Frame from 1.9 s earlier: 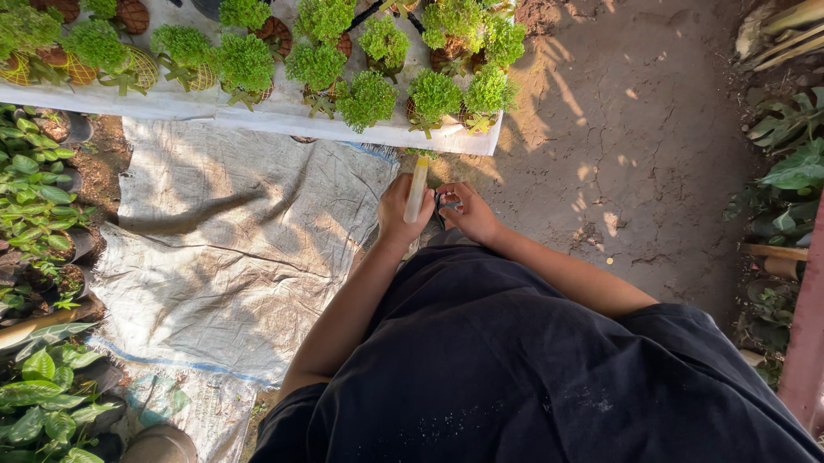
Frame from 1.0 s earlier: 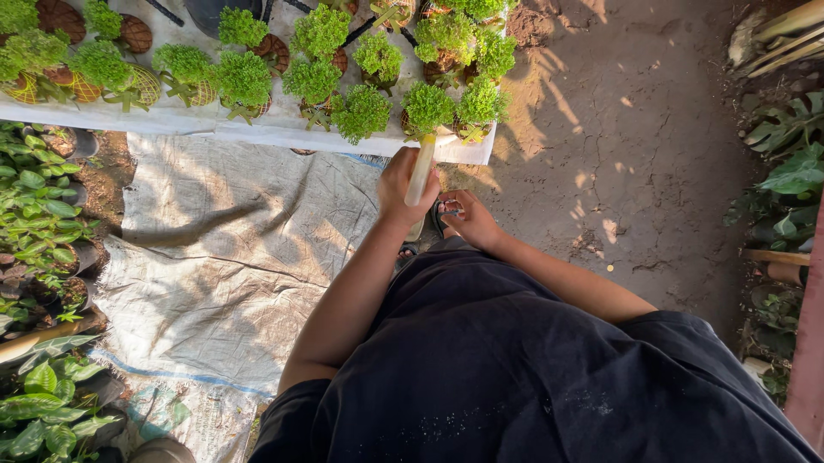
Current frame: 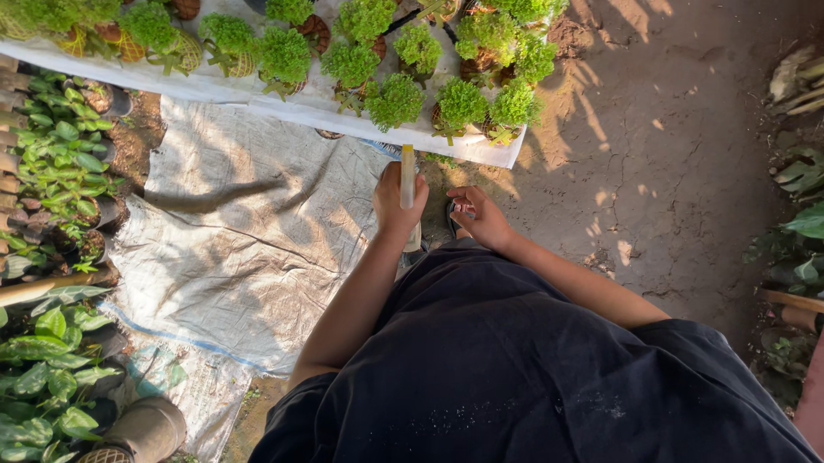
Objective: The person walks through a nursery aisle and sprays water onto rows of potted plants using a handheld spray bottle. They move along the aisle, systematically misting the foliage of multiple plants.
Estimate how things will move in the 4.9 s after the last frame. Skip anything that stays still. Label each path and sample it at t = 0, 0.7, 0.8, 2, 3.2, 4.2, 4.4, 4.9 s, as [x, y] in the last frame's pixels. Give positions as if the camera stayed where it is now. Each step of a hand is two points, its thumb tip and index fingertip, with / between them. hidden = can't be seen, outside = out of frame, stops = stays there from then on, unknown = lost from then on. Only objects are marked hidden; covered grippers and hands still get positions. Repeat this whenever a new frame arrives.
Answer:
clear spray bottle with yellow nozzle: [408, 186] [405, 209] [411, 209] [464, 176] [438, 123] [460, 90] [458, 96] [456, 41]
left hand: [421, 178]/[408, 173] [436, 208]/[396, 176] [445, 217]/[399, 174] [367, 275]/[363, 272] [422, 153]/[407, 134] [460, 142]/[439, 120] [462, 141]/[444, 123] [456, 120]/[449, 88]
right hand: [453, 215]/[450, 195] [402, 228]/[410, 165] [398, 233]/[413, 163] [449, 156]/[453, 143] [427, 122]/[424, 106] [447, 84]/[448, 70] [442, 88]/[446, 79] [445, 25]/[451, 10]

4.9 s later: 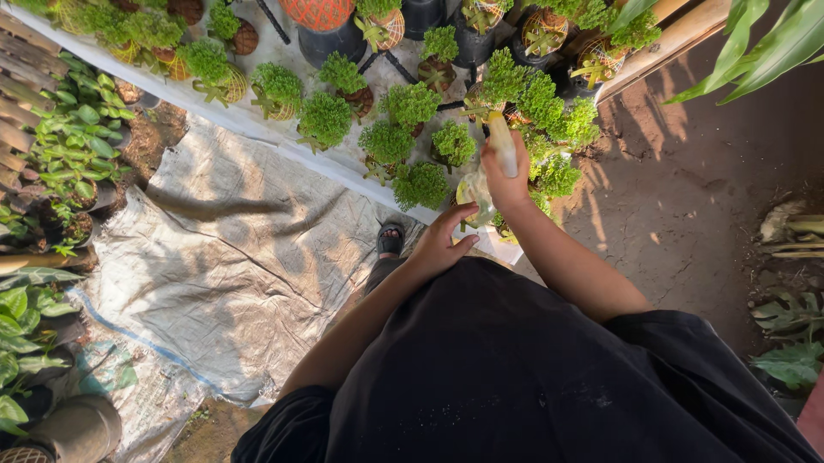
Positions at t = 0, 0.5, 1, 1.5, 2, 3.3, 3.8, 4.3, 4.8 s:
clear spray bottle with yellow nozzle: [491, 167] [478, 154] [498, 109] [491, 89] [463, 88] [430, 22] [404, 75] stops
left hand: [475, 239]/[475, 209] [455, 224]/[457, 198] [438, 218]/[442, 195] [426, 218]/[431, 194] [415, 218]/[420, 194] [376, 215]/[378, 194] [376, 202]/[381, 187] [383, 201]/[385, 182] [385, 201]/[387, 180]
right hand: [484, 151]/[492, 141] [472, 137]/[480, 122] [496, 85]/[510, 72] [490, 68]/[505, 58] [458, 65]/[470, 53] outside [394, 40]/[405, 26] [392, 51]/[403, 37] [397, 59]/[406, 46]

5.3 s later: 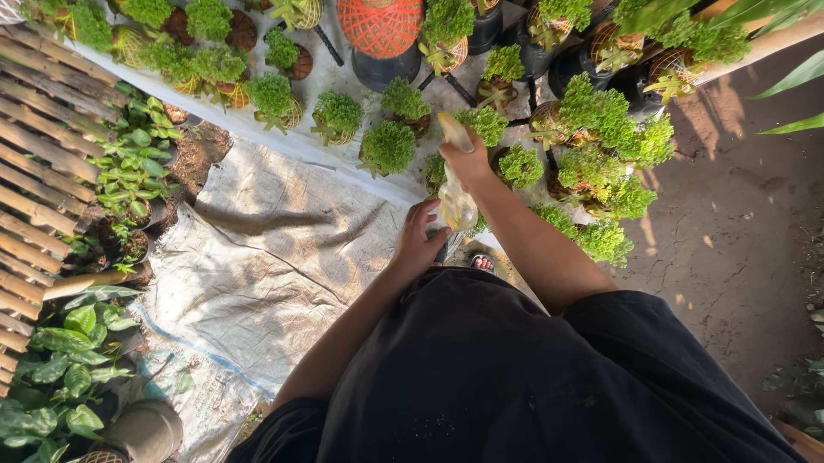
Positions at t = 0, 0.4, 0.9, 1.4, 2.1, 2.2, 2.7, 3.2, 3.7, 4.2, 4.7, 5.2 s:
clear spray bottle with yellow nozzle: [456, 168] [448, 182] [440, 213] [445, 229] [452, 236] [465, 237] [484, 247] [516, 271] [535, 292] [568, 304] [601, 311] [612, 317]
left hand: [449, 231]/[439, 201] [445, 242]/[431, 212] [443, 250]/[423, 219] [446, 259]/[419, 217] [452, 267]/[424, 222] [454, 269]/[426, 223] [470, 275]/[451, 230] [501, 299]/[481, 256] [525, 321]/[503, 280] [548, 329]/[533, 288] [579, 334]/[569, 293] [583, 333]/[572, 292]
right hand: [443, 146]/[453, 124] [437, 167]/[449, 150] [426, 203]/[427, 189] [432, 218]/[432, 209] [440, 229]/[439, 214] [454, 226]/[457, 213] [473, 236]/[477, 227] [508, 265]/[509, 250] [523, 284]/[523, 273] [554, 295]/[559, 284] [592, 305]/[599, 294] [602, 313]/[609, 301]

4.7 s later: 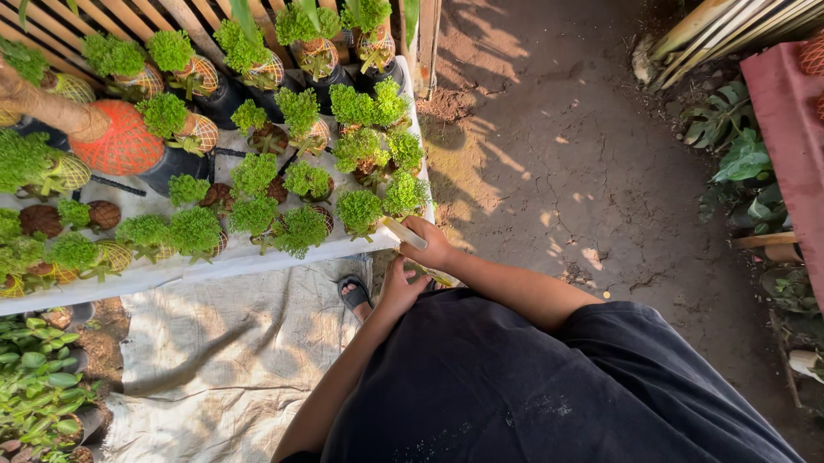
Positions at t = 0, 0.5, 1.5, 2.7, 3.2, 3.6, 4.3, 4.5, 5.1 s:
clear spray bottle with yellow nozzle: [415, 247] [425, 246] [441, 246] [454, 206] [438, 169] [428, 114] [395, 114] [374, 116] [290, 135]
left hand: [429, 278]/[405, 250] [433, 274]/[408, 247] [441, 283]/[419, 263] [440, 278]/[427, 261] [436, 270]/[424, 255] [426, 270]/[415, 256] [424, 278]/[412, 266] [418, 276]/[408, 264] [378, 300]/[366, 289]
right hand: [403, 247]/[403, 234] [415, 247]/[414, 235] [431, 245]/[427, 232] [443, 196]/[444, 180] [422, 158]/[424, 146] [414, 104]/[419, 89] [379, 106]/[381, 92] [363, 111]/[360, 93] [275, 129]/[272, 110]

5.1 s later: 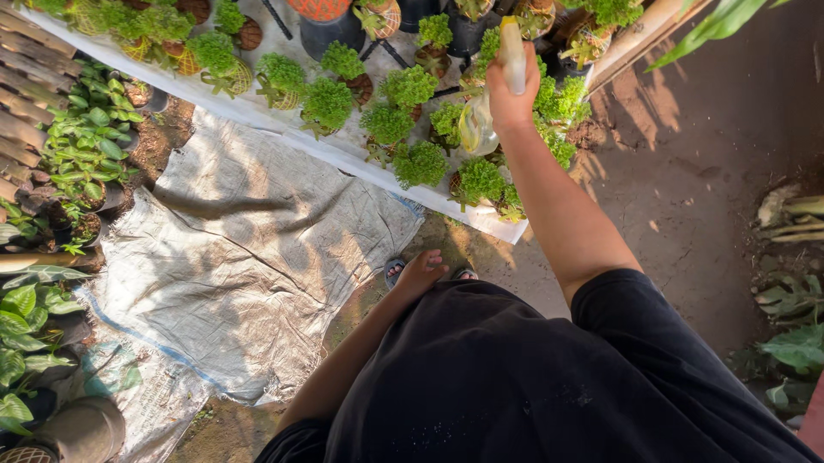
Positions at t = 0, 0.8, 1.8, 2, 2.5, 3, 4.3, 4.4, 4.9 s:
clear spray bottle with yellow nozzle: [498, 85] [383, 165] [380, 184] [381, 174] [362, 163] [338, 166] [339, 129] [330, 131] [271, 137]
left hand: [446, 269]/[437, 252] [389, 269]/[382, 254] [372, 234]/[347, 203] [380, 211]/[349, 174] [378, 174]/[345, 141] [349, 156]/[342, 161] [344, 111]/[334, 108] [334, 112]/[325, 111] [274, 116]/[269, 121]
right hand: [490, 71]/[503, 52] [369, 151]/[371, 135] [369, 173]/[370, 163] [369, 166]/[372, 157] [356, 182]/[347, 131] [369, 216]/[357, 183] [355, 179]/[349, 148] [353, 181]/[346, 148] [307, 193]/[299, 159]

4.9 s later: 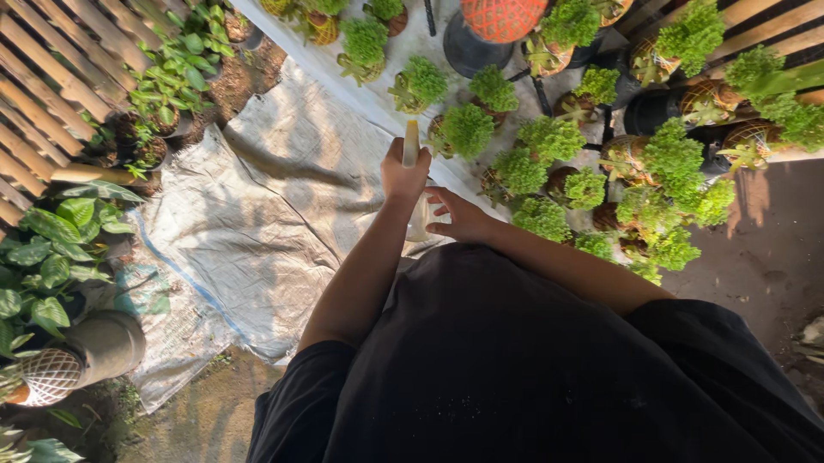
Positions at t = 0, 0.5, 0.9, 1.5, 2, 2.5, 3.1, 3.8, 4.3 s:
clear spray bottle with yellow nozzle: [412, 166] [380, 158] [363, 152] [323, 135] [324, 122] [336, 93] [363, 41] [380, 7] [443, 1]
left hand: [424, 148]/[414, 147] [396, 145]/[388, 135] [375, 135]/[368, 130] [332, 107]/[327, 107] [336, 102]/[332, 100] [346, 74]/[339, 71] [379, 22]/[368, 14] outside [439, 67]/outside
right hand: [428, 230]/[426, 189] [383, 221]/[392, 183] [377, 218]/[389, 187] [360, 220]/[368, 191] [369, 209]/[373, 184] [383, 186]/[381, 166] [398, 146]/[396, 128] [405, 74]/[416, 30] [425, 1]/outside

